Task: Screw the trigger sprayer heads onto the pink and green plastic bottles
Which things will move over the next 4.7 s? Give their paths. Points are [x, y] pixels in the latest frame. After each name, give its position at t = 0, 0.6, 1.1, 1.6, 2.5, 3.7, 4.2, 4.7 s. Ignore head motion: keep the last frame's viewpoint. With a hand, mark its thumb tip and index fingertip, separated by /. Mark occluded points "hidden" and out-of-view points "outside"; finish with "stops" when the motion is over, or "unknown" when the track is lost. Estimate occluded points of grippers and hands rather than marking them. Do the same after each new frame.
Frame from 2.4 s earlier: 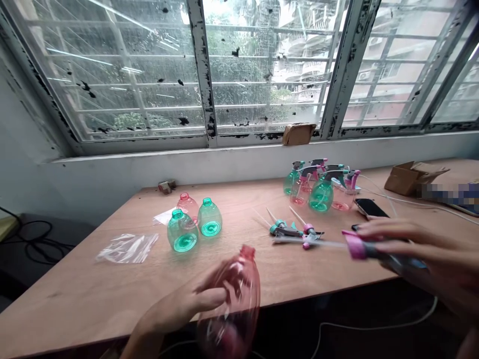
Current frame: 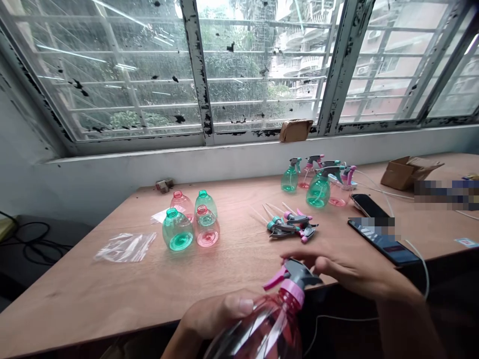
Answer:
pink plastic bottle: [258, 334] [211, 294] [180, 243] stops
green plastic bottle: [318, 192] [318, 192] [318, 192] [319, 193] [374, 238] [251, 248] [264, 310] hidden
pink and grey sprayer head: [295, 277] [310, 210] [289, 212] stops
teal and grey sprayer head: [331, 173] [331, 173] [331, 173] [328, 172] [423, 261] [289, 236] [293, 283] hidden
left hand: [260, 313]/[286, 342] [208, 284]/[209, 261] [183, 246]/[173, 231] [179, 243]/[165, 210] [232, 276]/[237, 244] [270, 276]/[244, 230] [288, 338]/[297, 309] unknown
right hand: [312, 270]/[287, 252] [315, 211]/[308, 202] [303, 206]/[291, 195] [323, 178]/[320, 172] [327, 207]/[331, 210] [285, 222]/[286, 239] [284, 285]/[282, 284] [318, 271]/[283, 248]

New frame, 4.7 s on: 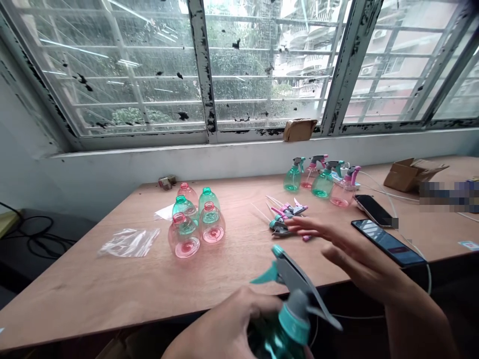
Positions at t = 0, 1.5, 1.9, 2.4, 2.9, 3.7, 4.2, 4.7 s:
green plastic bottle: hidden [216, 242] [208, 231] stops
pink plastic bottle: [341, 193] [341, 193] [341, 193] [343, 192] [264, 249] [255, 286] [247, 318] [273, 305]
pink and grey sprayer head: [352, 176] [352, 176] [352, 176] [359, 172] [300, 229] [318, 256] [333, 279] [308, 253]
right hand: [326, 267]/[290, 244] [310, 240]/[297, 235] [316, 228]/[302, 219] [355, 163]/[358, 171] [306, 224]/[304, 230] unknown

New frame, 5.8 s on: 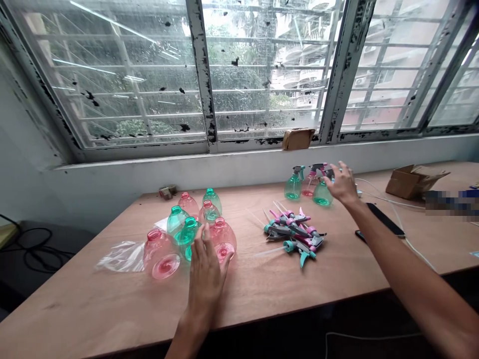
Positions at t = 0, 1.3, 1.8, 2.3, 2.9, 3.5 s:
green plastic bottle: [323, 193] [267, 289] outside [210, 298] [217, 245] [220, 237]
teal and grey sprayer head: [331, 174] [317, 265] [349, 245] [373, 230] [289, 223] [285, 226]
left hand: [229, 248]/[210, 223] [272, 319]/[268, 259] outside [205, 313]/[210, 260] [225, 251]/[207, 222] [228, 244]/[206, 220]
right hand: [324, 177]/[330, 166] [309, 250]/[309, 261] unknown

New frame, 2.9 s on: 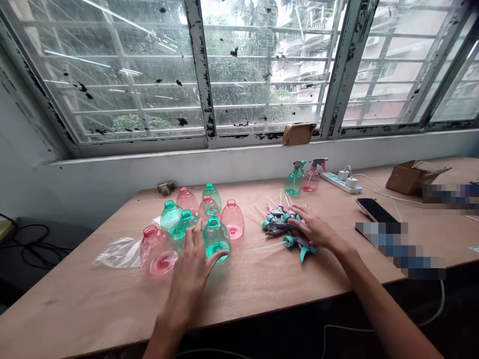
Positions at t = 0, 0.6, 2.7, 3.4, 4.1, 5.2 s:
green plastic bottle: [216, 240] [217, 231] [231, 213] stops
green plastic bottle: [293, 182] [293, 182] [197, 262] [213, 232] [213, 213] [213, 213]
pink plastic bottle: [310, 181] [310, 181] [310, 181] [310, 181] [310, 181] [272, 321]
teal and grey sprayer head: [299, 166] [299, 167] [335, 212] [295, 229] hidden hidden
pink and grey sprayer head: [319, 164] [319, 164] [319, 164] [317, 165] [330, 173] [363, 301]
left hand: [223, 246]/[205, 217] [226, 240]/[204, 215] [197, 273]/[191, 244] [216, 235]/[200, 216] [221, 238]/[213, 218] outside/[294, 295]
right hand: [291, 219]/[285, 206] [299, 167]/[302, 172] [343, 224]/[337, 211] [310, 176]/[313, 166] [322, 166]/[326, 163] [367, 280]/[355, 243]

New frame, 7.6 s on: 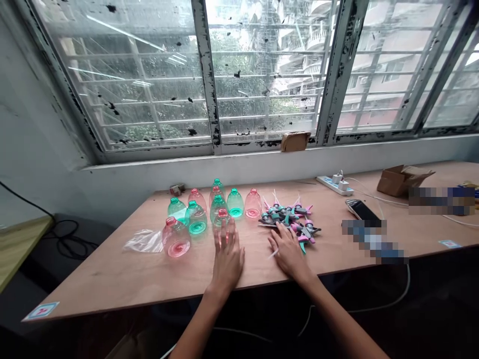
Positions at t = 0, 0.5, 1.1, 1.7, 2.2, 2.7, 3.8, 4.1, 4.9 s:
pink plastic bottle: [224, 227] [224, 227] [224, 227] [224, 227] [224, 227] [224, 227] [226, 230] [225, 234] [230, 242]
pink and grey sprayer head: [303, 232] [303, 232] [303, 232] [303, 232] [303, 232] [303, 232] [332, 238] [313, 236] [306, 242]
left hand: [243, 246]/[241, 227] [253, 259]/[250, 240] [243, 261]/[243, 245] [245, 260]/[244, 245] [245, 260]/[245, 247] [227, 241]/[200, 225] [223, 236]/[213, 226] [229, 242]/[212, 227] [218, 237]/[220, 231]
right hand: [270, 240]/[269, 231] [262, 256]/[256, 246] [253, 271]/[241, 259] [264, 261]/[262, 246] [265, 261]/[262, 247] [279, 264]/[271, 265] [327, 240]/[326, 229] [320, 235]/[317, 231] [301, 235]/[300, 221]

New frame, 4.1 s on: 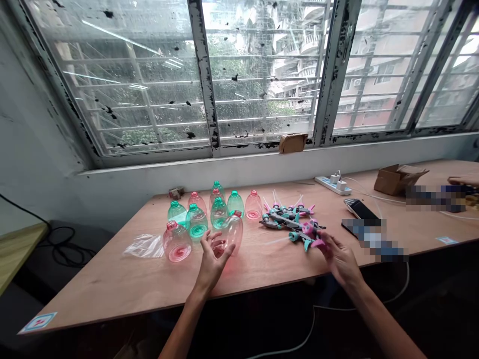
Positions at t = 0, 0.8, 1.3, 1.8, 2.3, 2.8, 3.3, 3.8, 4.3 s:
pink plastic bottle: [228, 236] [230, 241] [243, 243] [251, 248] stops
pink and grey sprayer head: [316, 236] [308, 242] [290, 251] [290, 257] [291, 255] stops
left hand: [231, 244]/[213, 229] [220, 240]/[221, 234] [234, 244]/[226, 231] [240, 245]/[241, 235] [252, 271]/[238, 234] [255, 273]/[243, 236] [252, 270]/[238, 234] [253, 271]/[235, 232] [249, 268]/[234, 232]
right hand: [321, 235]/[317, 231] [303, 236]/[301, 222] [283, 239]/[277, 235] [279, 250]/[276, 248] stops

